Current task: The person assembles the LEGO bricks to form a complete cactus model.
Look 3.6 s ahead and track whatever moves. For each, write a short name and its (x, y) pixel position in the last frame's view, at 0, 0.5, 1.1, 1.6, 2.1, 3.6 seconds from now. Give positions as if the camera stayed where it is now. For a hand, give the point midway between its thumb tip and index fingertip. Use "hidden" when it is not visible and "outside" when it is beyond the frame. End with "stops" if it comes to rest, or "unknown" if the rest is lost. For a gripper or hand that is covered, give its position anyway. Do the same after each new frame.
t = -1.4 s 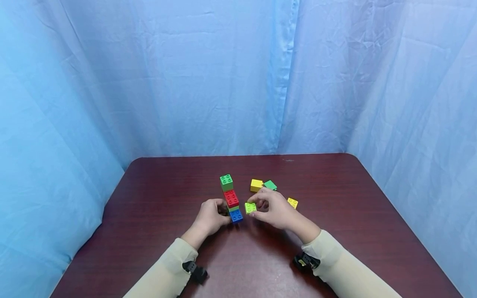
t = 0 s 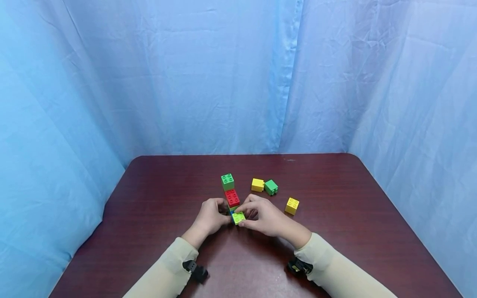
right hand: (241, 218) (241, 218) (239, 219) (240, 219) (240, 219) (293, 201)

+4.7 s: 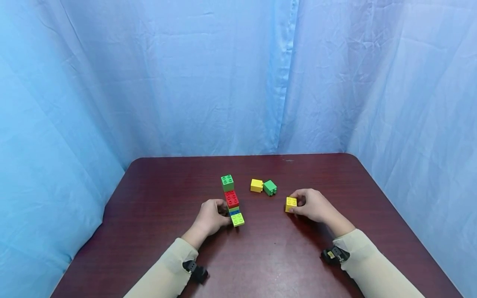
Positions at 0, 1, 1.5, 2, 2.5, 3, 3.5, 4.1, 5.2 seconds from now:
yellow LEGO brick: (291, 204) (270, 204) (260, 205) (253, 210) (248, 215) (243, 217) (241, 219) stops
right hand: (292, 204) (273, 203) (263, 204) (256, 209) (250, 214) (246, 215) (243, 216) stops

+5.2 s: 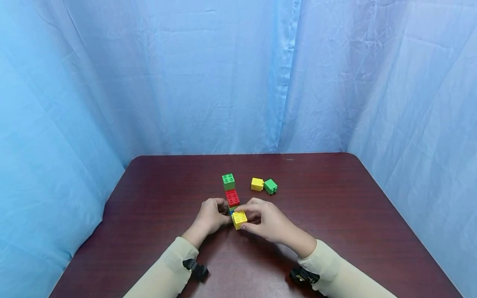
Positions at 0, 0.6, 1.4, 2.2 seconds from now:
right hand: (242, 218) (259, 201) (273, 183) (276, 181)

